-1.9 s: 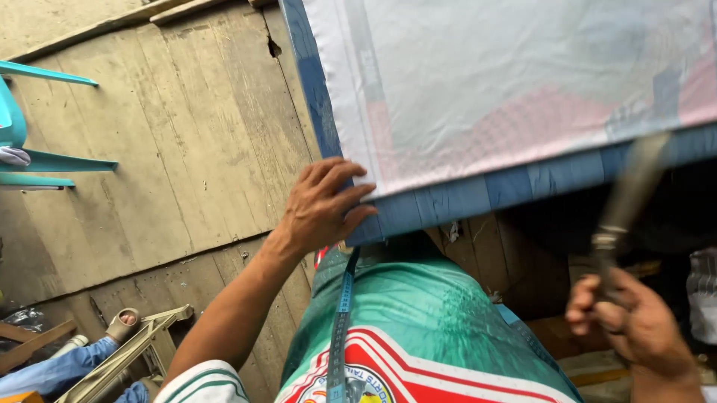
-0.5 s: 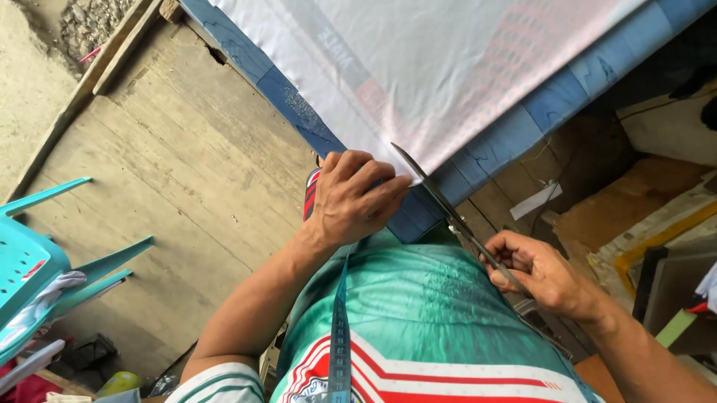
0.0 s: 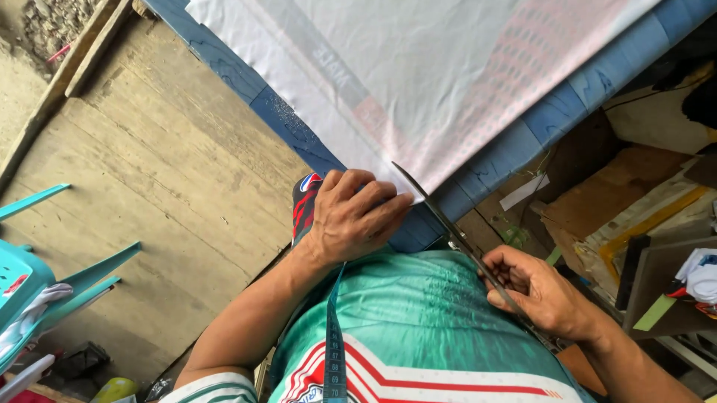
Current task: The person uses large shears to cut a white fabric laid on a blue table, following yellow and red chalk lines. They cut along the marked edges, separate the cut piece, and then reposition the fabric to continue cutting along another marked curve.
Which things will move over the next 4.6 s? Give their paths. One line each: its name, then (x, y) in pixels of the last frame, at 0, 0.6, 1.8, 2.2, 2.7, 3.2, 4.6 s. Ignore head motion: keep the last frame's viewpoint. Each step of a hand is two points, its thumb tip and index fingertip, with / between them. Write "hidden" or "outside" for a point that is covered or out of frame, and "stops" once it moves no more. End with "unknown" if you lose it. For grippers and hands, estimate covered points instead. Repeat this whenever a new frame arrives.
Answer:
large metal shears: (458, 238) (459, 240) (428, 202) (421, 191) (416, 178) (395, 151) (349, 93)
folded white printed fabric: (437, 62) (439, 53) (437, 32) (440, 27) (444, 13) outside outside
left hand: (407, 201)/(410, 197) (401, 197)/(402, 196) (391, 199)/(394, 197) (386, 197)/(391, 197) (386, 198)/(392, 196) (381, 188)/(382, 200) (381, 188)/(376, 207)
right hand: (488, 294)/(485, 286) (484, 297)/(491, 293) (446, 254)/(447, 250) (442, 243)/(444, 240) (436, 227)/(441, 223) (415, 201)/(418, 195) (374, 137)/(383, 139)

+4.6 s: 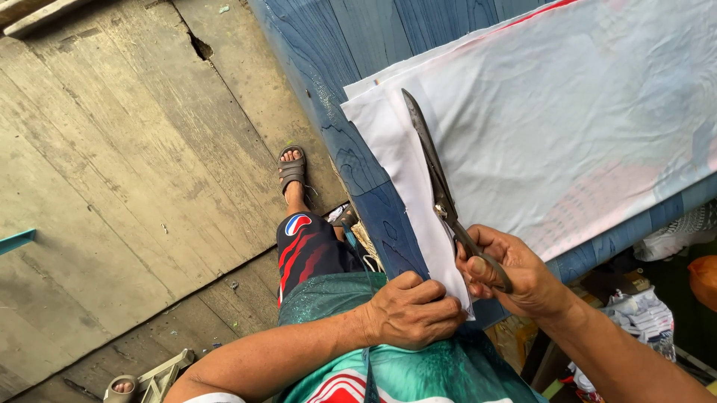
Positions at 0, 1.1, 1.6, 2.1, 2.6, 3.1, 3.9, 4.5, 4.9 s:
large metal shears: (445, 209) (434, 164) (418, 161) (357, 277) (336, 288) (289, 164) (280, 129) (284, 120) (319, 106)
folded white printed fabric: (555, 123) (590, 110) (599, 118) (526, 163) (526, 163) (479, 167) (474, 154) (485, 147) (497, 141)
white fabric strip: (417, 207) (420, 197) (406, 194) (285, 3) stops
left hand: (463, 307)/(447, 319) (465, 316)/(456, 314) (449, 310)/(453, 311) (374, 55)/outside (389, 33)/(385, 37) (405, 49)/(412, 49) (411, 47)/(409, 50) (417, 31)/(415, 54) (424, 22)/(416, 45)
right hand: (471, 262)/(463, 256) (470, 212)/(449, 217) (437, 217)/(445, 215) (361, 341)/(351, 339) (321, 348)/(305, 340) (246, 207)/(223, 202) (217, 151)/(206, 148) (222, 133)/(222, 145) (281, 119)/(266, 125)

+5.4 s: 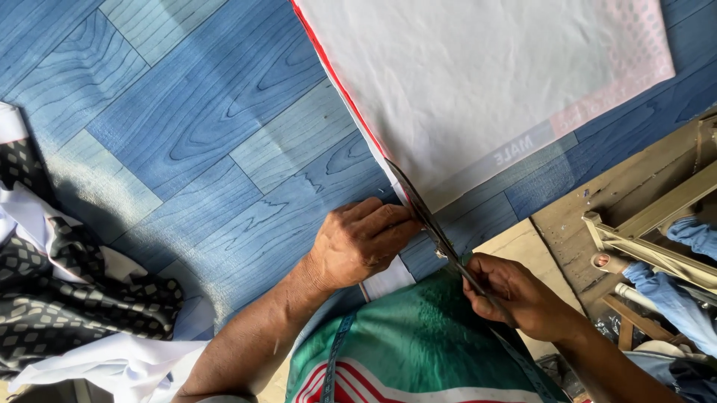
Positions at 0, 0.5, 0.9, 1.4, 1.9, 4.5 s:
large metal shears: (446, 249) (432, 229) (421, 211) (405, 185) (390, 134) outside
folded white printed fabric: (482, 73) (480, 57) (478, 46) (465, 21) outside outside
thin red-edged fabric trimming: (398, 191) (391, 184) (386, 179) (378, 183) (387, 175) outside
left hand: (399, 223)/(421, 224) (393, 222)/(411, 226) (392, 221)/(406, 227) (397, 241)/(399, 244) (419, 240)/(413, 244) unknown
right hand: (467, 302)/(472, 297) (459, 283)/(457, 278) (450, 263)/(450, 263) (441, 227)/(436, 230) (421, 172)/(425, 185) outside

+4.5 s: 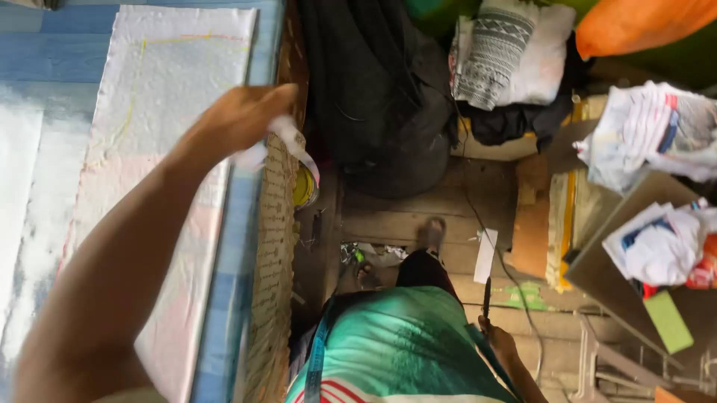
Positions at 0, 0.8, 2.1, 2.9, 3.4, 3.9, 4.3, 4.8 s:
large metal shears: (486, 305) (523, 161) (313, 60) (316, 70) (311, 75) (292, 70) (295, 77) (279, 76)
thin red-edged fabric trimming: (295, 146) (373, 88) hidden hidden hidden hidden hidden hidden
left hand: (264, 108)/(275, 113) (370, 77)/(366, 75) (219, 87)/(198, 57) (217, 83)/(200, 58) (214, 82)/(199, 58) stops
right hand: (483, 317)/(481, 332) (528, 191)/(534, 195) (333, 56)/(345, 57) (335, 73)/(340, 66) (325, 79)/(335, 73) (306, 75)/(315, 69) (306, 84)/(317, 79) (288, 85)/(299, 79)

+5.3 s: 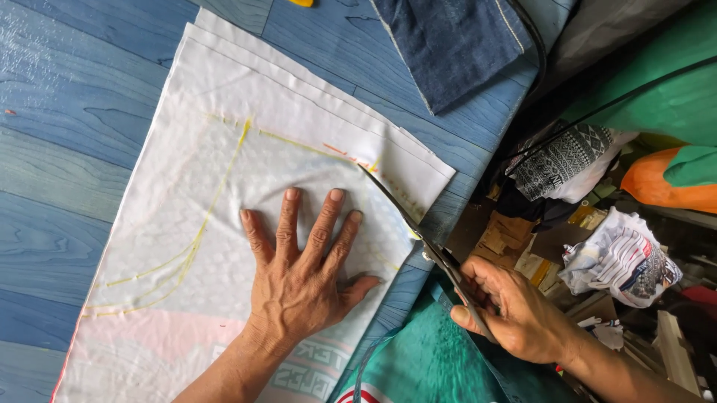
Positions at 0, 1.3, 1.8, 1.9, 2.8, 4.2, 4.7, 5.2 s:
large metal shears: (432, 250) (420, 210) (443, 215) (456, 217) (448, 195) (424, 182) (407, 173) (386, 167)
right hand: (453, 312)/(468, 306) (463, 278)/(463, 270) (493, 275)/(488, 263) (509, 264)/(506, 256) (496, 237)/(509, 225) (470, 232)/(480, 222) (453, 224)/(463, 212) (431, 215)/(438, 206)

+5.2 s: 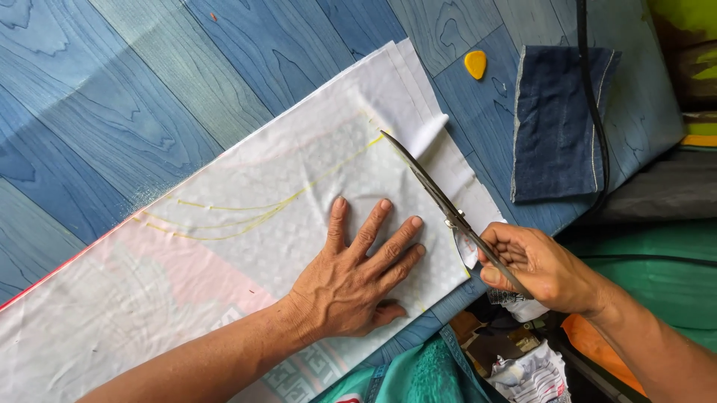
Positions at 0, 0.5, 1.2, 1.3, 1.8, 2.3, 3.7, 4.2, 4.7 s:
large metal shears: (456, 218) (451, 215) (435, 184) (433, 183) (427, 170) (413, 157) (419, 105) (501, 84) (559, 62)
folded white printed fabric: (218, 274) (218, 274) (218, 274) (218, 274) (218, 274) (218, 274) (218, 274) (229, 281) (238, 288)
white fabric offcut with red chalk marks: (445, 157) (445, 157) (445, 157) (445, 157) (445, 157) (445, 157) (445, 157) (461, 122) (483, 76)
left hand: (401, 317)/(423, 248) (402, 320)/(424, 250) (404, 322)/(425, 254) (405, 323)/(427, 253) (405, 324)/(424, 257) (397, 322)/(420, 264) (413, 323)/(418, 262) unknown
right hand: (481, 274)/(483, 270) (476, 269)/(479, 263) (465, 239)/(463, 237) (459, 236)/(458, 232) (460, 223)/(457, 221) (433, 198)/(447, 201) (464, 144)/(467, 144) (563, 115)/(552, 119) (653, 51)/(633, 64)

